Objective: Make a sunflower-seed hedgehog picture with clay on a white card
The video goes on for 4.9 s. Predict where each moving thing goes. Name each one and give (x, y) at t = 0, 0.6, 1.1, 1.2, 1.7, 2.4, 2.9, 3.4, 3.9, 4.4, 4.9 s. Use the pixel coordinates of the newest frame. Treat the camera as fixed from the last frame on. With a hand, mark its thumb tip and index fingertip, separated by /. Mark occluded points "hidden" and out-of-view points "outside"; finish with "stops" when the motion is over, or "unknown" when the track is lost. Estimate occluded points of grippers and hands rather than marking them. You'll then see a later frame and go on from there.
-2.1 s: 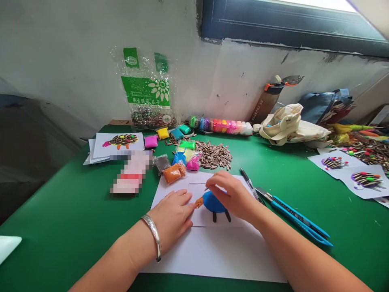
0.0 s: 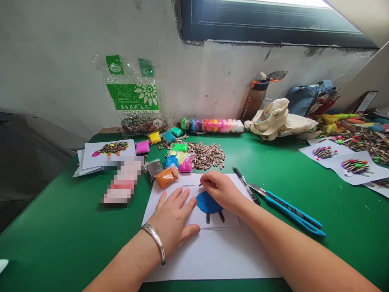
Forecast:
left hand: (194, 225)/(197, 200) (195, 220)/(198, 203) (193, 225)/(196, 202) (192, 227)/(196, 201) (190, 231)/(195, 202) (189, 236)/(197, 204) (187, 241)/(196, 207) (187, 237)/(195, 205) (185, 237)/(189, 209) (186, 231)/(190, 207) (184, 223)/(188, 202)

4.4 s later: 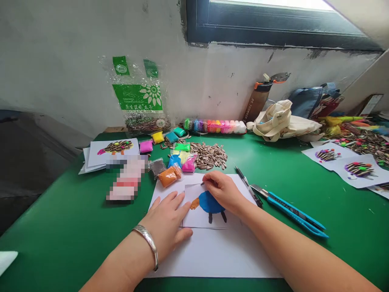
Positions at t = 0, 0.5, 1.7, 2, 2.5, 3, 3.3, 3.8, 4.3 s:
left hand: (188, 229)/(192, 206) (186, 221)/(190, 201) (186, 221)/(192, 203) (184, 222)/(191, 202) (185, 221)/(192, 202) (187, 222)/(196, 200) (187, 223)/(196, 201) (189, 224)/(193, 198) (190, 222)/(193, 196)

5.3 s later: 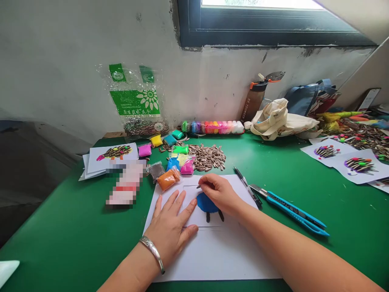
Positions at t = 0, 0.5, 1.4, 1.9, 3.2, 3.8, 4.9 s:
orange clay packet: (168, 179) (168, 179) (168, 179) (168, 179) hidden (171, 179) (175, 184)
single sunflower seed: (198, 187) (198, 187) (198, 186) (208, 174) (207, 175) (208, 176) (210, 181)
left hand: (191, 224)/(197, 200) (194, 223)/(198, 202) (196, 226)/(197, 200) (200, 225)/(201, 200) (187, 191)/(188, 180) (170, 183)/(167, 172) (165, 174)/(165, 169)
right hand: (204, 186)/(199, 186) (204, 186)/(199, 187) (203, 186)/(199, 187) (211, 174)/(209, 172) (209, 176)/(208, 175) (213, 176)/(207, 177) (215, 174)/(209, 174)

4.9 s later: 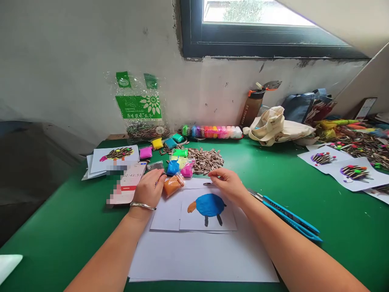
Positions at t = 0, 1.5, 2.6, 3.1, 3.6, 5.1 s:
black clay packet: (155, 168) (179, 176) (185, 196) (182, 198) (184, 202) (185, 220)
left hand: (164, 176)/(164, 171) (171, 189)/(178, 181) (190, 200)/(194, 190) (192, 200)/(194, 193) (193, 203)/(198, 198) (201, 219)/(195, 227)
right hand: (213, 177)/(207, 177) (205, 176)/(202, 169) (203, 190)/(195, 188) (200, 197)/(193, 202) (201, 194)/(191, 196) (196, 210)/(192, 216)

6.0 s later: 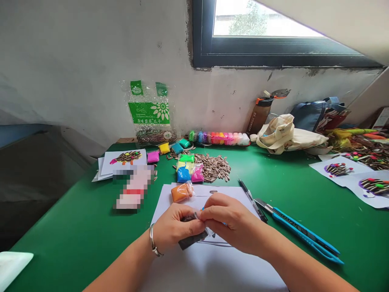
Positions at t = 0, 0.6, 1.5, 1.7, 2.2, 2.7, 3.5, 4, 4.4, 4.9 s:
left hand: (209, 225)/(204, 234) (204, 213)/(203, 222) (205, 214)/(204, 221) (204, 214)/(205, 222) (202, 212)/(203, 218) (199, 205)/(201, 217) (198, 201)/(201, 214) (197, 200)/(201, 213) (199, 202)/(201, 219) (203, 205)/(202, 223)
right hand: (205, 220)/(199, 225) (205, 212)/(201, 220) (204, 205)/(213, 221) (203, 207)/(208, 221) (206, 210)/(204, 220) (206, 210)/(201, 217) (208, 211)/(202, 226) (212, 211)/(199, 214) (204, 213)/(203, 220) (203, 215)/(205, 225)

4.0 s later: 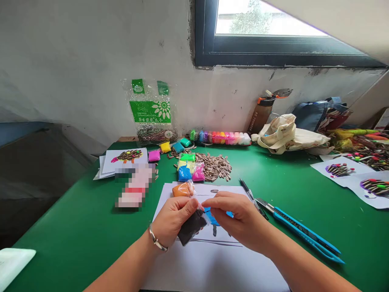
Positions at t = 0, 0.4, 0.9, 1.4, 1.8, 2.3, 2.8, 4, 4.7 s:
black clay packet: (191, 226) (193, 228) (194, 228) (193, 229) (193, 231) (192, 232) (201, 227) (202, 231) (199, 237)
left hand: (199, 199)/(202, 212) (201, 201)/(203, 218) (204, 204)/(203, 221) (204, 203)/(199, 220) (207, 206)/(199, 224) (205, 205)/(198, 220) (201, 216)/(210, 205) (200, 216)/(208, 221) (199, 215)/(206, 221)
right hand: (213, 210)/(201, 213) (205, 212)/(204, 219) (205, 214)/(207, 224) (203, 211)/(208, 225) (203, 213)/(211, 227) (204, 217)/(212, 228) (206, 213)/(211, 221) (204, 213)/(207, 224) (207, 219)/(206, 227)

